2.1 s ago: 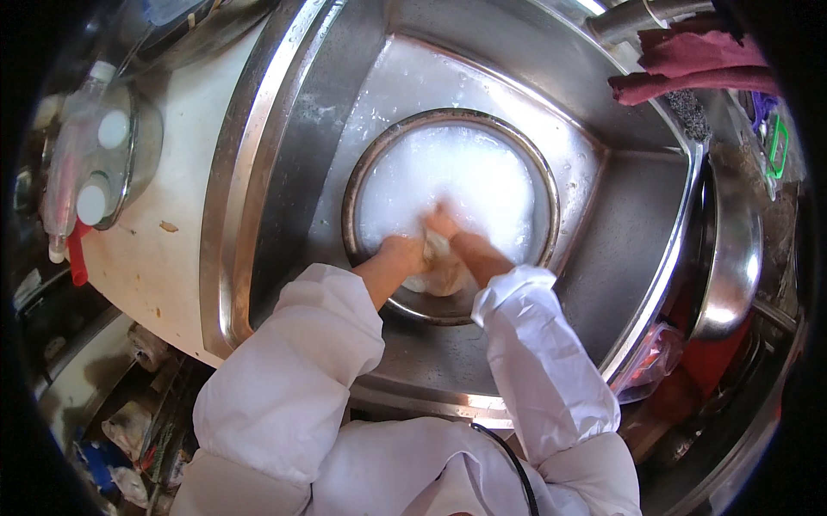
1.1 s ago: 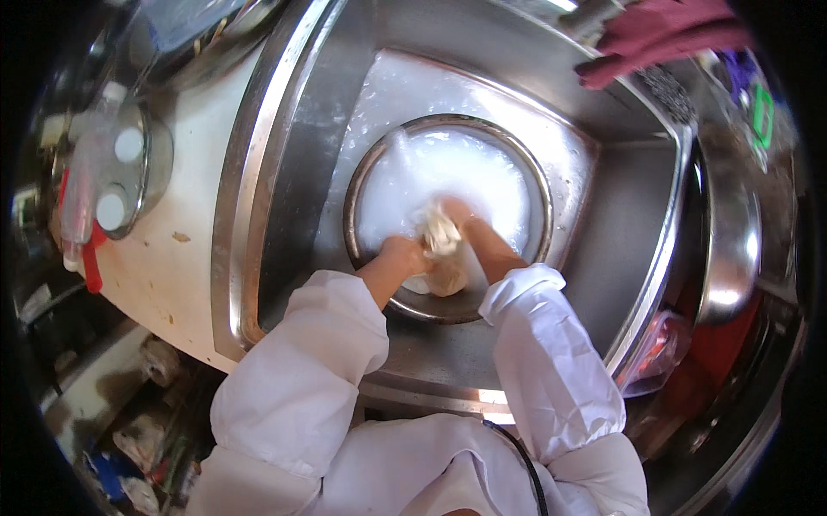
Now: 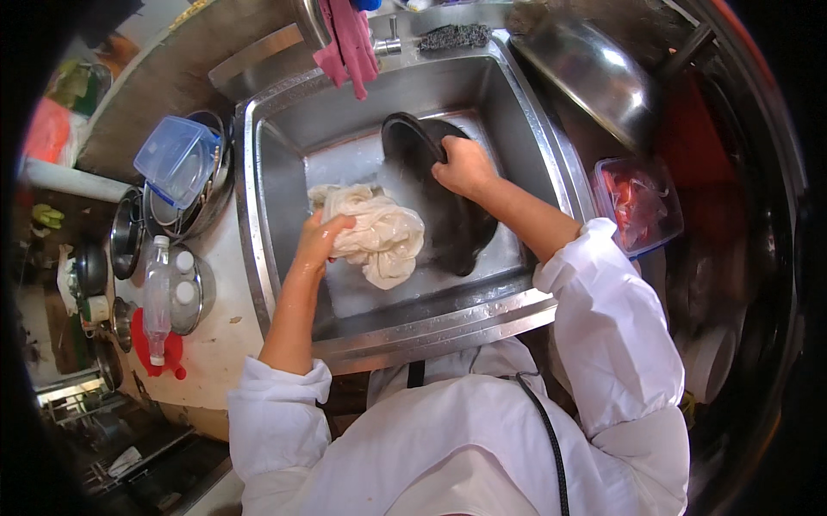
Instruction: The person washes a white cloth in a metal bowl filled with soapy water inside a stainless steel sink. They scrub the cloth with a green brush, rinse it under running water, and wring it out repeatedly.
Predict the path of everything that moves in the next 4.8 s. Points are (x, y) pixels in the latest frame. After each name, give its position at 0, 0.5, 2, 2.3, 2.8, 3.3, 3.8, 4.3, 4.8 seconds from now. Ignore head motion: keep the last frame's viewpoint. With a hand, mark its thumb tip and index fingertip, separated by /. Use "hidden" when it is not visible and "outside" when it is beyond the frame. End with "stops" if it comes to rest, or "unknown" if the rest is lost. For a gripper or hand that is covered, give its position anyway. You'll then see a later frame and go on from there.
white cloth: (375, 232) (318, 196) (407, 138) (417, 137) (422, 141) (419, 144) (417, 148) stops
round metal washing bowl: (439, 193) (443, 175) (427, 139) (438, 142) (439, 146) stops
round metal sink strainer: hidden hidden hidden hidden hidden hidden hidden (402, 205) (300, 129)
left hand: (351, 221)/(347, 212) (284, 189)/(279, 168) (383, 248)/(392, 237) (420, 213)/(417, 195) (430, 235)/(436, 229) (409, 227)/(403, 216) (414, 210)/(409, 208) (405, 206)/(397, 201) (307, 137)/(292, 139)
right hand: (440, 165)/(447, 157) (455, 136)/(457, 126) (496, 127)/(502, 128) (500, 128)/(503, 129) (494, 132)/(501, 136) (498, 133)/(502, 138) (502, 138)/(509, 142) (504, 139)/(515, 145) (505, 156)/(506, 158)

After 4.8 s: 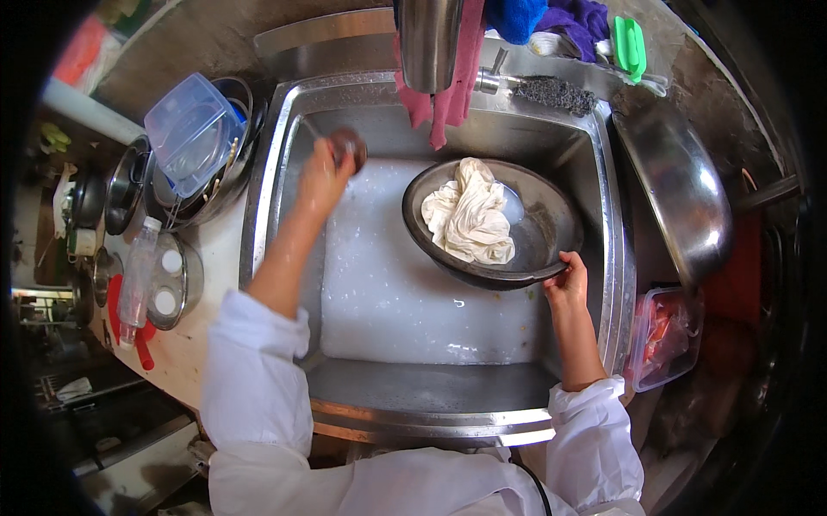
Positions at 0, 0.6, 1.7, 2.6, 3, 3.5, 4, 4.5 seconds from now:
white cloth: (469, 214) (467, 209) (471, 214) (457, 214) (457, 217) (450, 221) (456, 215) (447, 229)
round metal washing bowl: (491, 223) (488, 224) (489, 224) (471, 227) (467, 235) (469, 241) (472, 224) (465, 247)
round metal sink strainer: (345, 150) (370, 94) stops
small food scraps: (517, 338) (517, 338) (529, 322) (398, 365) (341, 408) (185, 496) hidden hidden
left hand: (350, 156)/(332, 151) (391, 214)/(396, 206) (536, 319)/(545, 316) (402, 365)/(399, 366) (383, 320)/(380, 326) (257, 396)/(260, 380) (235, 449)/(240, 446) (169, 491)/(163, 492)
right hand: (561, 252)/(561, 254) (563, 242)/(561, 246) (562, 237)/(567, 248) (521, 271)/(513, 270) (484, 304)/(475, 305) (467, 308)/(463, 315) (457, 263)/(453, 268) (435, 313)/(443, 304)

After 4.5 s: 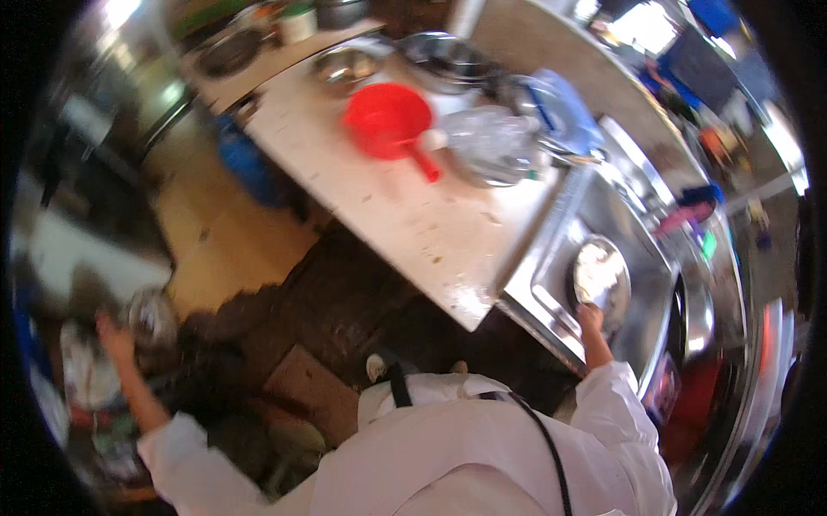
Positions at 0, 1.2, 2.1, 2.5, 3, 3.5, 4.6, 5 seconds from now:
white cloth: (596, 272) (619, 270) (568, 286) (599, 299) (625, 282) (553, 287) (556, 318) (562, 325)
round metal washing bowl: (600, 286) (616, 282) (570, 298) stops
left hand: (127, 315)/(113, 309) (587, 290)/(587, 286) (573, 304)/(569, 287) (618, 320)/(628, 310) (628, 297)/(631, 280) (585, 276)/(586, 262) (546, 330)/(543, 294) (546, 328)/(546, 300)
right hand: (577, 309)/(578, 308) (652, 241)/(662, 225) (597, 325)/(607, 309) (624, 295)/(614, 291) (669, 273)/(665, 267) (546, 307)/(542, 305) (562, 286)/(567, 272) (557, 313)/(560, 314)

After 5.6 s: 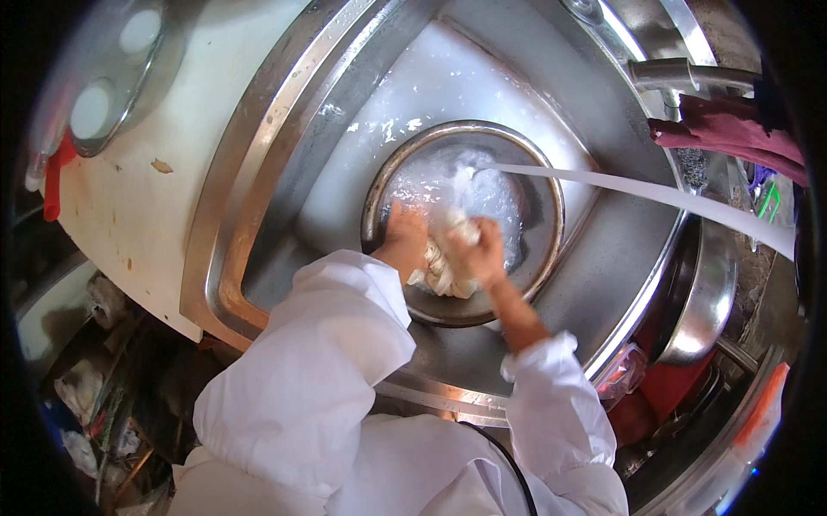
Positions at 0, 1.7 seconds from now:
white cloth: (447, 255) (462, 242)
left hand: (415, 251)/(421, 206) (415, 234)/(419, 206)
right hand: (450, 231)/(469, 224) (427, 208)/(441, 201)

